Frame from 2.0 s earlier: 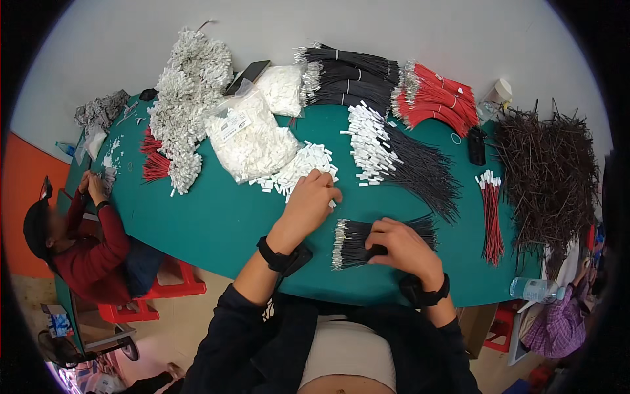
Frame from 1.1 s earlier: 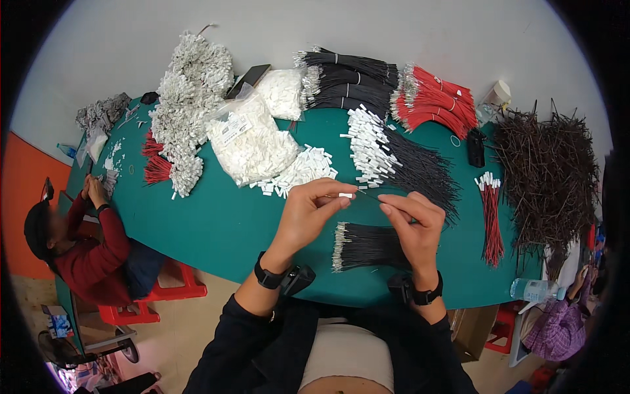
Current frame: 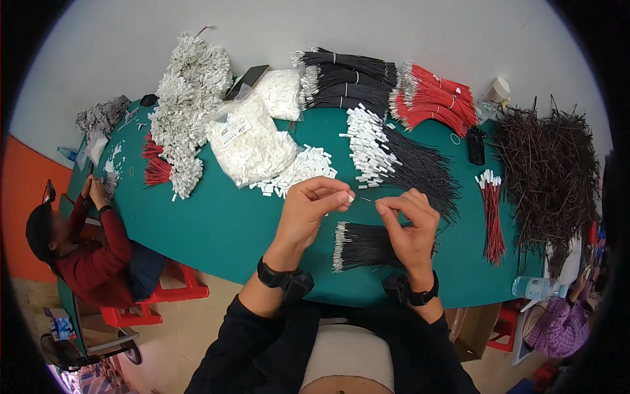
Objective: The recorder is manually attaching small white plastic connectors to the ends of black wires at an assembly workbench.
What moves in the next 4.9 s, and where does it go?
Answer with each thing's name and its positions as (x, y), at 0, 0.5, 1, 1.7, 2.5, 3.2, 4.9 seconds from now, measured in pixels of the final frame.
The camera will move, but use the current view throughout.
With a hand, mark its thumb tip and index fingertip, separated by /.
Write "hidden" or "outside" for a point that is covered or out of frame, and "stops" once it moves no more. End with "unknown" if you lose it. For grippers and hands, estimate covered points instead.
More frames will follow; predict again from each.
small white plastic connector: (350, 198) (352, 198) (353, 202) (355, 206) (358, 209) hidden hidden
left hand: (342, 194)/(346, 186) (343, 195)/(345, 191) (347, 203)/(344, 196) (351, 208)/(349, 202) (353, 210)/(351, 205) (329, 210)/(336, 201) (348, 195)/(352, 186)
right hand: (378, 204)/(381, 203) (374, 205)/(377, 205) (371, 205)/(375, 205) (372, 209)/(373, 208) (368, 212)/(370, 211) (387, 265)/(386, 255) (382, 200)/(383, 197)

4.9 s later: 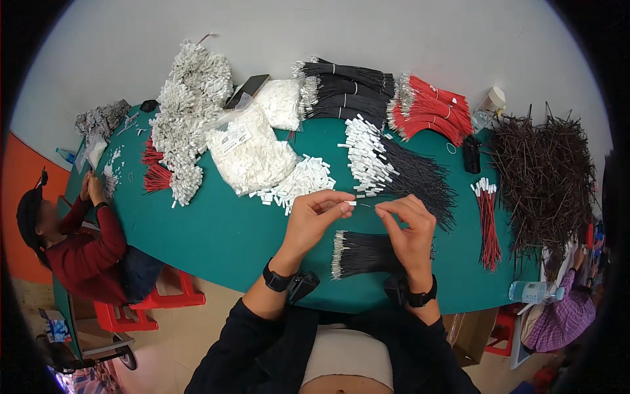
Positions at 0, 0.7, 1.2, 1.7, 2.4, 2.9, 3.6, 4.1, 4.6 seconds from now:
small white plastic connector: (351, 203) (355, 208) (356, 212) (358, 216) hidden hidden hidden hidden hidden
small white plastic connector: hidden hidden hidden hidden hidden (340, 179) (349, 208) (352, 213) (352, 214)
left hand: (347, 205)/(351, 196) (350, 210)/(353, 202) (353, 217)/(356, 210) (354, 217)/(357, 210) (330, 181)/(334, 172) (335, 183)/(337, 181) (346, 210)/(359, 200) (348, 215)/(354, 207) (348, 216)/(354, 207)
right hand: (380, 209)/(381, 207) (374, 213)/(375, 210) (373, 216)/(372, 214) (370, 218)/(371, 216) (392, 199)/(393, 186) (365, 241)/(367, 238) (378, 223)/(380, 217) stops

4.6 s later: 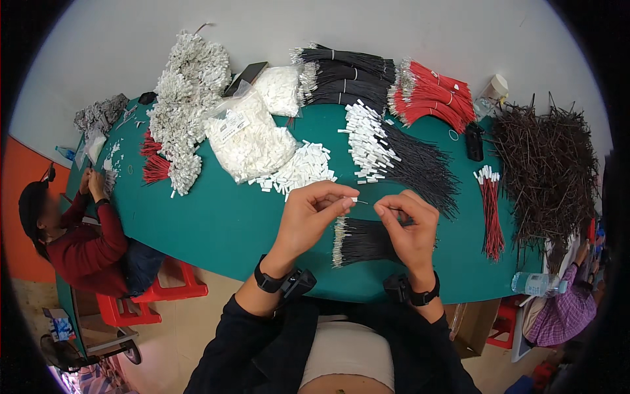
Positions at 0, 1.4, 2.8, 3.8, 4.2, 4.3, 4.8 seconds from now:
small white plastic connector: (353, 199) (361, 175) hidden hidden hidden hidden hidden
black wire with metal terminal: (396, 212) (402, 178) hidden hidden hidden hidden hidden
left hand: (349, 201)/(355, 192) (347, 190)/(349, 174) (347, 197)/(353, 186) (342, 192)/(342, 188) (342, 194)/(346, 185) (343, 195)/(347, 186) (347, 205)/(350, 195)
right hand: (378, 207)/(381, 204) (387, 186)/(386, 179) (377, 205)/(378, 201) (378, 203)/(380, 201) (376, 204)/(379, 202) (375, 204)/(378, 202) (371, 205)/(375, 202)

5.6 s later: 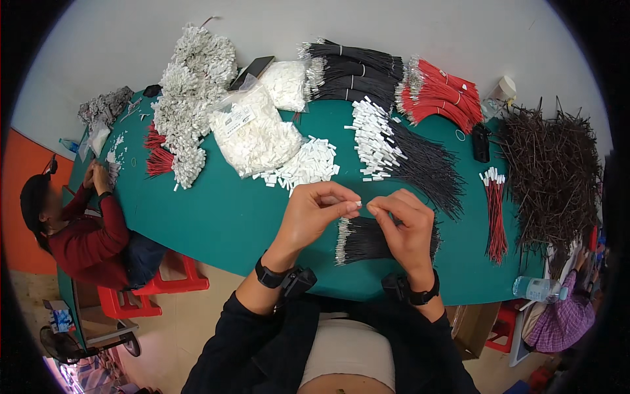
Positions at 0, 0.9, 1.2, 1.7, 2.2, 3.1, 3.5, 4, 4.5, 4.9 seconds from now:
black wire with metal terminal: hidden hidden hidden (380, 229) (396, 213) (394, 211) (393, 213) (390, 215) (387, 221) (389, 194)
left hand: (353, 205)/(355, 198) (333, 196)/(337, 187) (325, 208)/(332, 201) (337, 190)/(341, 183) (342, 192)/(347, 188) (344, 198)/(347, 188) (346, 203)/(347, 193) (346, 210)/(348, 201) (347, 212)/(348, 203) (339, 195)/(340, 181)

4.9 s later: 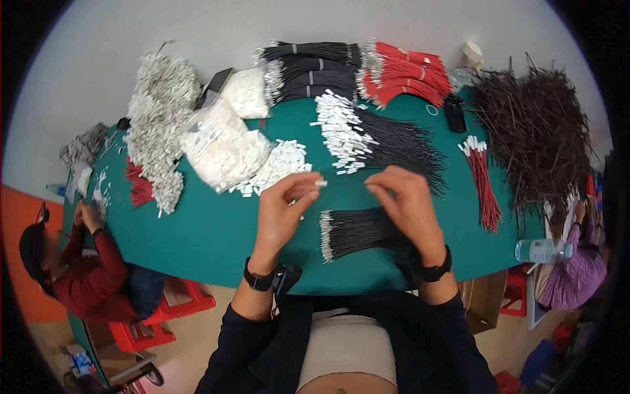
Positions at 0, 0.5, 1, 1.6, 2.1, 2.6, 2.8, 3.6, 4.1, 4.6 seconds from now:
small white plastic connector: hidden hidden (324, 189) (317, 188) (329, 193) (331, 196) (330, 197) (328, 200) (332, 205) (335, 205)
black wire with metal terminal: hidden hidden (370, 222) (376, 211) (376, 203) (376, 203) (375, 202) (371, 206) (371, 209) (370, 212)
left hand: (316, 193)/(314, 179) (308, 196)/(309, 191) (317, 187)/(323, 177) (313, 184)/(320, 175) (325, 198)/(331, 183) (324, 199)/(331, 190) (324, 198)/(330, 189) (322, 201)/(323, 191) (326, 207)/(326, 199) (330, 207)/(330, 202)
right hand: (372, 185)/(371, 180) (357, 224)/(357, 215) (358, 226)/(359, 221) (360, 213)/(361, 211) (358, 202)/(358, 196) (358, 199)/(359, 196) (357, 199)/(359, 196) (353, 203)/(354, 200) (349, 206)/(351, 203) (348, 206)/(348, 203)

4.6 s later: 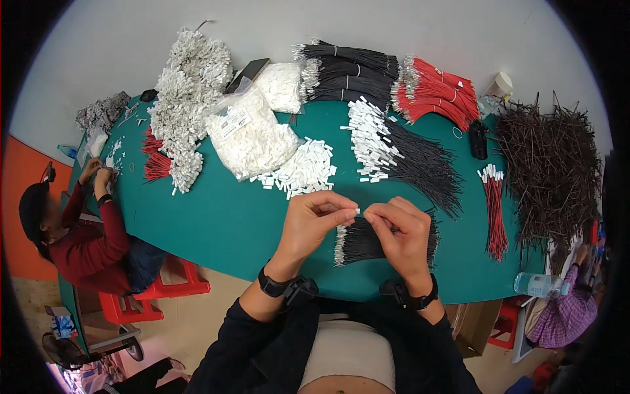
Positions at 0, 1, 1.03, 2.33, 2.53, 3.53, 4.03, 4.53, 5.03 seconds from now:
small white plastic connector: hidden (333, 192) (336, 193) (349, 198) (350, 200) (354, 208) (358, 211) stops
black wire with metal terminal: hidden (380, 232) (380, 232) (392, 212) (392, 213) (391, 219) (393, 221) (393, 225) (391, 226)
left hand: (351, 212)/(352, 207) (334, 203)/(338, 195) (338, 198)/(343, 190) (344, 200)/(347, 191) (344, 199)/(347, 191) (350, 210)/(351, 201) (354, 213)/(357, 207) stops
right hand: (369, 214)/(371, 211) (366, 234)/(368, 230) (366, 234)/(368, 230) (378, 210)/(379, 204) (378, 210)/(379, 205) (373, 215)/(374, 208) (373, 218)/(374, 211) stops

